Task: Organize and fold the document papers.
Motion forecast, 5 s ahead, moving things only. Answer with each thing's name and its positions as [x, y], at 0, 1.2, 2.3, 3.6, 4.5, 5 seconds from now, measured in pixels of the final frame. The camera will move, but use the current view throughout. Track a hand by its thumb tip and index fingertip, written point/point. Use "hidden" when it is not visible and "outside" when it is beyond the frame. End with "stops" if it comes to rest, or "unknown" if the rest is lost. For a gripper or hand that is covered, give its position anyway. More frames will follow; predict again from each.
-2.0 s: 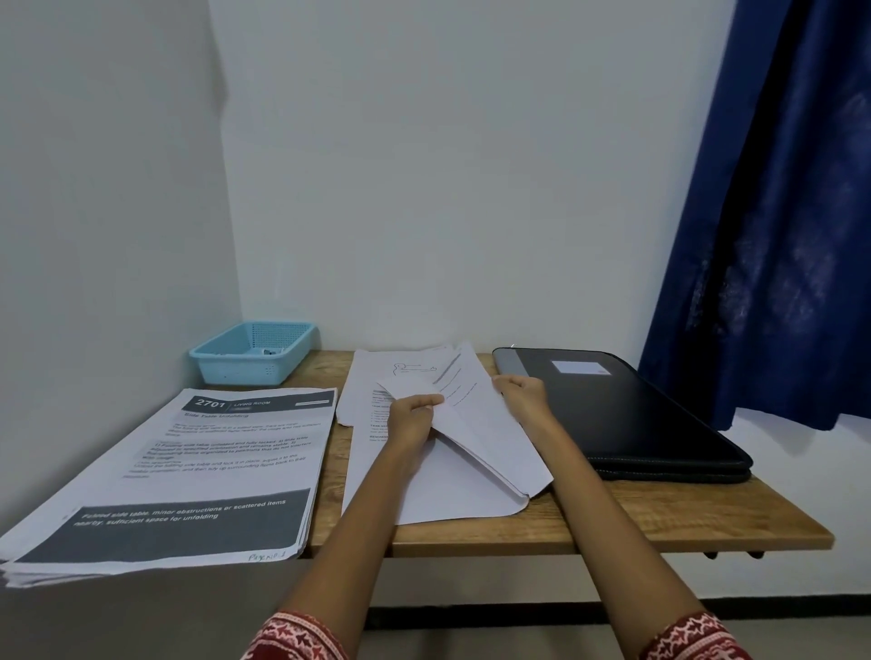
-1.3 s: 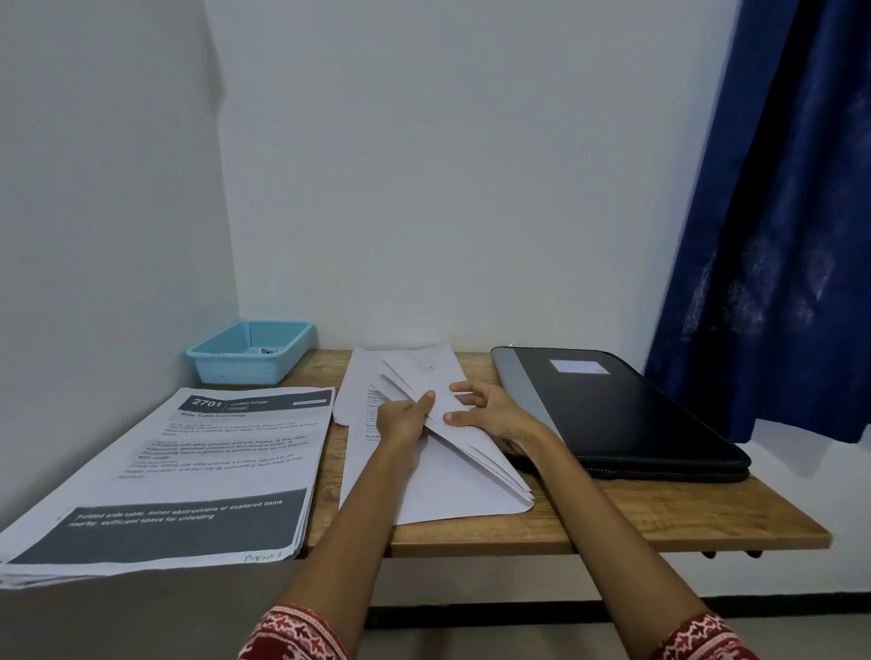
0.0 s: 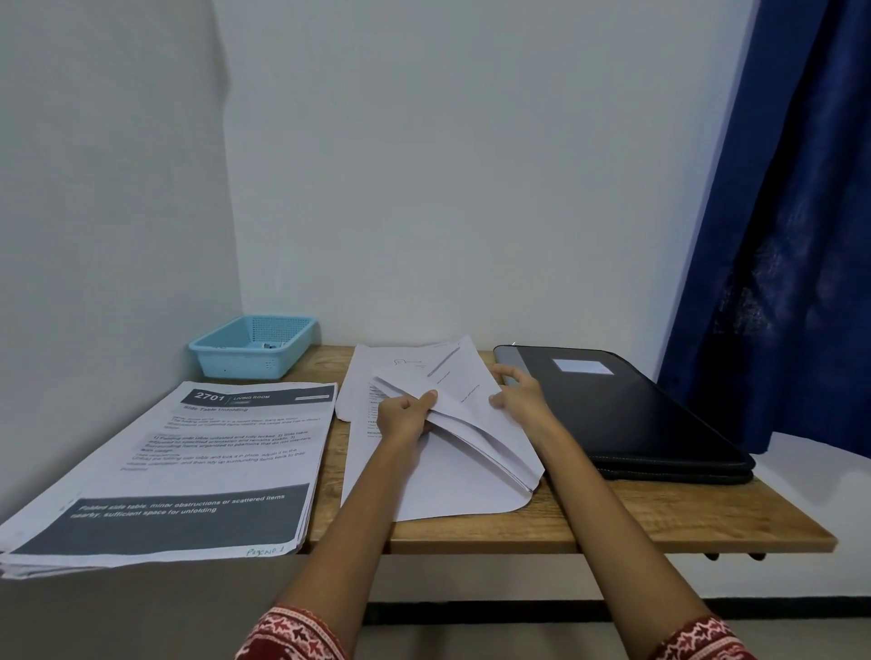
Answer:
stack of white printed sheets: [460, 433] [462, 419] [405, 383] [395, 401] [382, 393] [384, 394]
white printed sheet: hidden [518, 369] [619, 421] hidden hidden hidden
white printed sheet: hidden hidden [414, 358] [600, 418] [600, 418] hidden
white printed sheet: hidden hidden hidden [398, 396] [520, 335] [542, 417]
left hand: [434, 395]/[428, 409] [406, 358]/[408, 351] [318, 339]/[323, 327] [326, 365]/[333, 346] [304, 352]/[313, 337] [307, 357]/[316, 338]
right hand: [498, 405]/[486, 372] [574, 352]/[573, 350] [464, 325]/[472, 321] [447, 344]/[465, 339] [590, 324]/[585, 313] [547, 355]/[556, 340]

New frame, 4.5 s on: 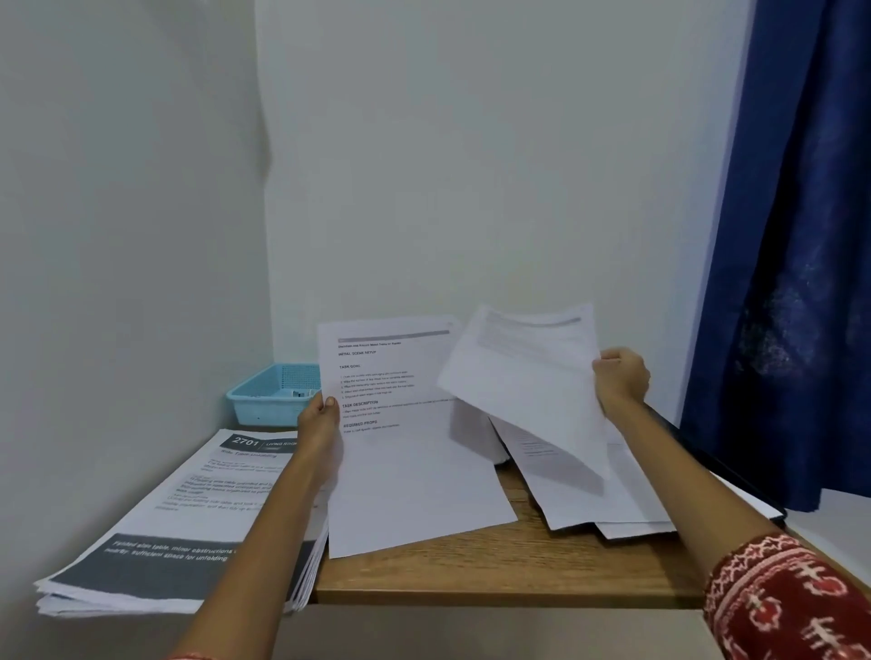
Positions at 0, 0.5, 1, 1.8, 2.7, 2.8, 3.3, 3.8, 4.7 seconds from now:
stack of white printed sheets: [406, 438] [408, 440] [408, 432] [363, 468] [345, 417] [331, 407] [318, 418] [329, 413] [425, 502]
white printed sheet: [538, 381] [563, 462] [574, 465] hidden hidden hidden hidden hidden hidden
white printed sheet: [406, 438] [408, 439] [413, 428] [527, 467] [520, 470] [520, 470] hidden hidden hidden
white printed sheet: hidden hidden hidden [363, 469] [346, 417] [350, 405] [496, 471] [480, 486] hidden
left hand: [333, 399]/[341, 385] [336, 404]/[344, 386] [330, 389]/[340, 381] [295, 413]/[304, 408] [260, 364]/[277, 358] [250, 351]/[268, 343] [238, 364]/[254, 354] [248, 361]/[263, 350] [350, 465]/[337, 465]
right hand: [606, 368]/[600, 358] [565, 400]/[573, 384] [469, 373]/[478, 364] [578, 434]/[577, 422] [419, 366]/[426, 361] [426, 353]/[431, 346] [553, 422]/[541, 415] [401, 348]/[415, 345] [480, 415]/[479, 414]

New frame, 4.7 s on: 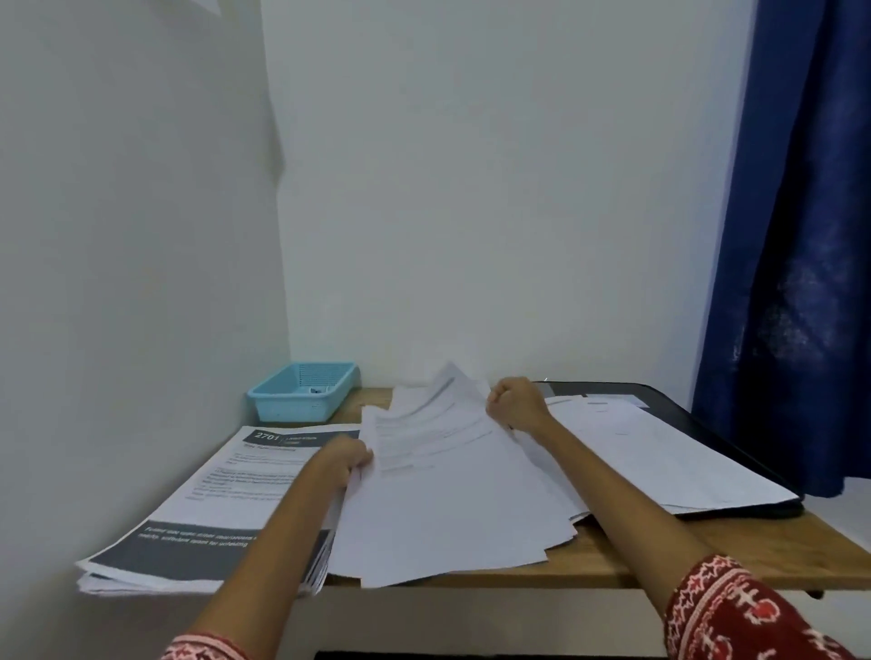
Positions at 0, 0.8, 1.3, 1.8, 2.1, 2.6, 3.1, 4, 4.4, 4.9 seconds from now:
stack of white printed sheets: [442, 490] [434, 556] [438, 568] [444, 553] [446, 553] [453, 522] [459, 511] [455, 534] [456, 528] [444, 525]
left hand: [369, 456]/[357, 456] [429, 449]/[427, 448] [445, 470]/[428, 455] [456, 463]/[436, 455] [462, 456]/[454, 448] [451, 424]/[442, 416] [420, 396]/[420, 378] [421, 445]/[435, 437] [415, 428]/[423, 410] [390, 414]/[405, 410]
right hand: [494, 406]/[493, 404] [483, 477]/[481, 464] [488, 440]/[497, 422] [480, 442]/[492, 417] [468, 440]/[477, 415] [487, 422]/[498, 388] [489, 376]/[476, 392] [477, 438]/[478, 388] [485, 419]/[484, 396] [496, 387]/[489, 391]

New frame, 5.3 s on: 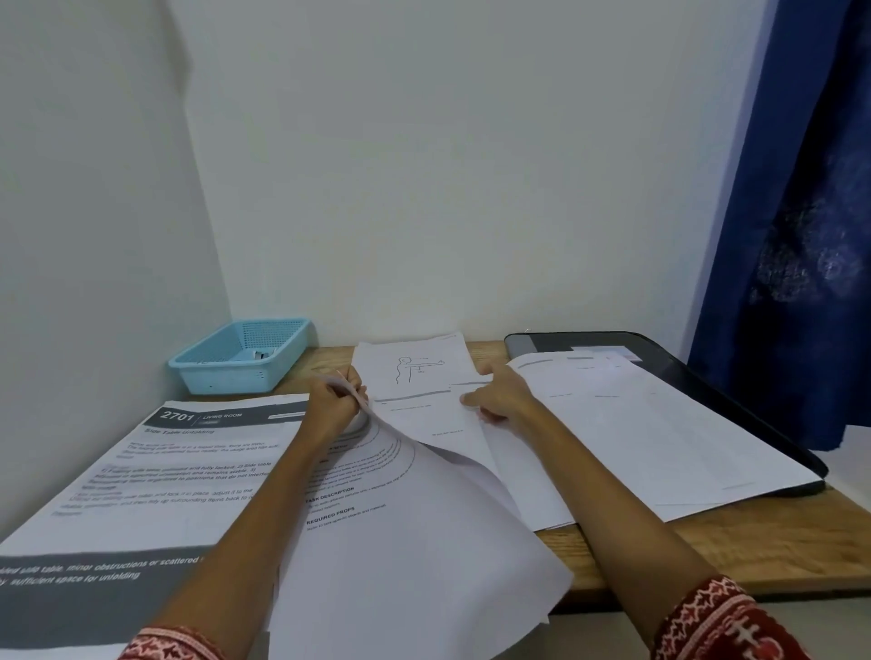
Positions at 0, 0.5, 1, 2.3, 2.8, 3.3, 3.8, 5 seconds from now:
stack of white printed sheets: [408, 524] [414, 518] [422, 501] [400, 351] [363, 355] [387, 369] [419, 388] [395, 342]
white printed sheet: hidden hidden hidden hidden hidden hidden [570, 419] [603, 279]
left hand: [358, 395]/[354, 398] [352, 398]/[351, 391] [376, 394]/[376, 362] [335, 306]/[335, 312] [310, 345]/[297, 349] [345, 355]/[334, 357] [363, 361]/[357, 369] [345, 306]/[340, 317]
right hand: [463, 398]/[477, 374] [450, 399]/[460, 383] [429, 366]/[427, 379] [449, 287]/[460, 316] [494, 371]/[517, 353] [575, 371]/[584, 365] [559, 377]/[558, 368] [730, 220]/[727, 209]

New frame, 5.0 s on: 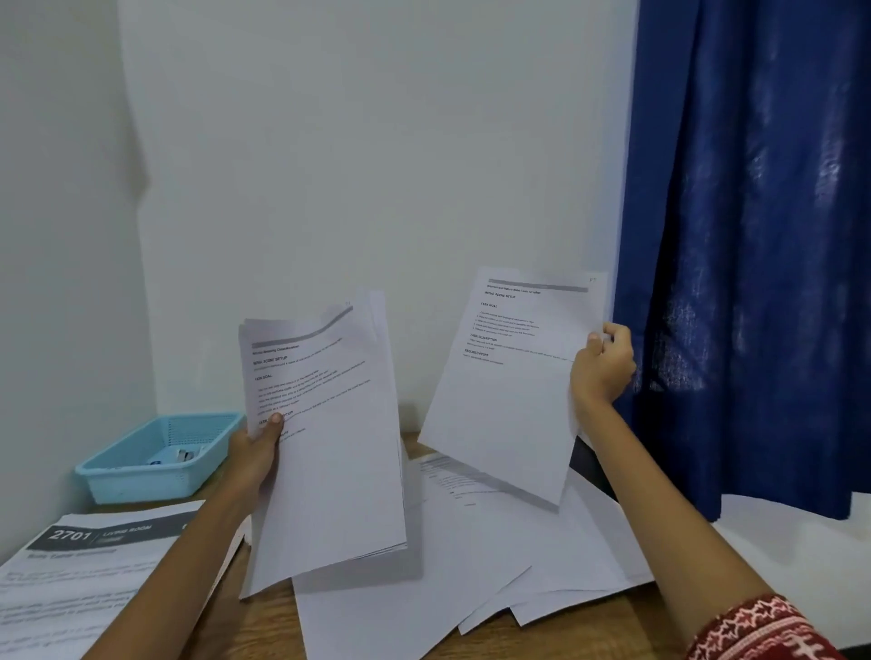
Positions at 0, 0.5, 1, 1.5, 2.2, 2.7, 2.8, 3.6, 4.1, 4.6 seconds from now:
stack of white printed sheets: [327, 442] [319, 442] [338, 453] [286, 468] [315, 471] [266, 456] [267, 456] [317, 468] [354, 438] [334, 430]
white printed sheet: [514, 381] [444, 405] hidden hidden hidden hidden hidden hidden hidden hidden
white printed sheet: [415, 572] [415, 572] [415, 572] [415, 572] [415, 572] [397, 578] [398, 575] [438, 450] hidden hidden
left hand: [277, 409]/[272, 418] [256, 404]/[256, 412] [274, 410]/[271, 415] [213, 439]/[201, 441] [255, 441]/[242, 439] [221, 452]/[210, 453] [221, 450]/[210, 452] [247, 439]/[237, 436] [282, 405]/[279, 407] [257, 363]/[261, 360]
right hand: [604, 337]/[603, 327] [495, 340]/[492, 335] [407, 365]/[396, 392] [514, 431]/[503, 422] [542, 451]/[548, 450] [405, 494]/[425, 460] [411, 512]/[434, 463] [467, 410]/[467, 407] [424, 367]/[420, 377] [391, 368]/[408, 361]

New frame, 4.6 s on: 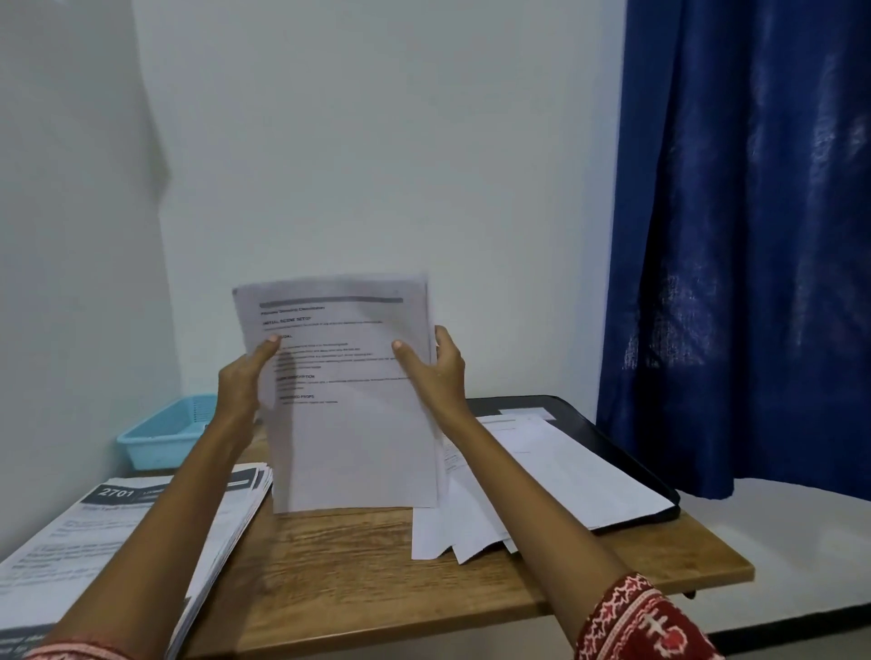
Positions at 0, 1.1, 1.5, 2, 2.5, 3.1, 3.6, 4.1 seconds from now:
stack of white printed sheets: [347, 395] [335, 389] [320, 388] [346, 384] [336, 402] [357, 435] [347, 441] [348, 435]
white printed sheet: hidden hidden hidden hidden hidden [492, 491] [494, 484] [491, 430]
white printed sheet: [476, 490] [500, 470] [478, 403] [469, 373] [416, 359] hidden hidden hidden
left hand: [278, 336]/[281, 335] [280, 342]/[282, 351] [256, 335]/[257, 343] [275, 334]/[279, 338] [282, 354]/[284, 362] [301, 373]/[302, 375] [290, 393]/[291, 389] [289, 387]/[295, 383]
right hand: [396, 339]/[411, 333] [541, 434]/[548, 425] [518, 359]/[518, 362] [475, 339]/[476, 338] [424, 331]/[421, 334] [444, 358]/[432, 384] [517, 443]/[549, 421] [521, 383]/[521, 384]

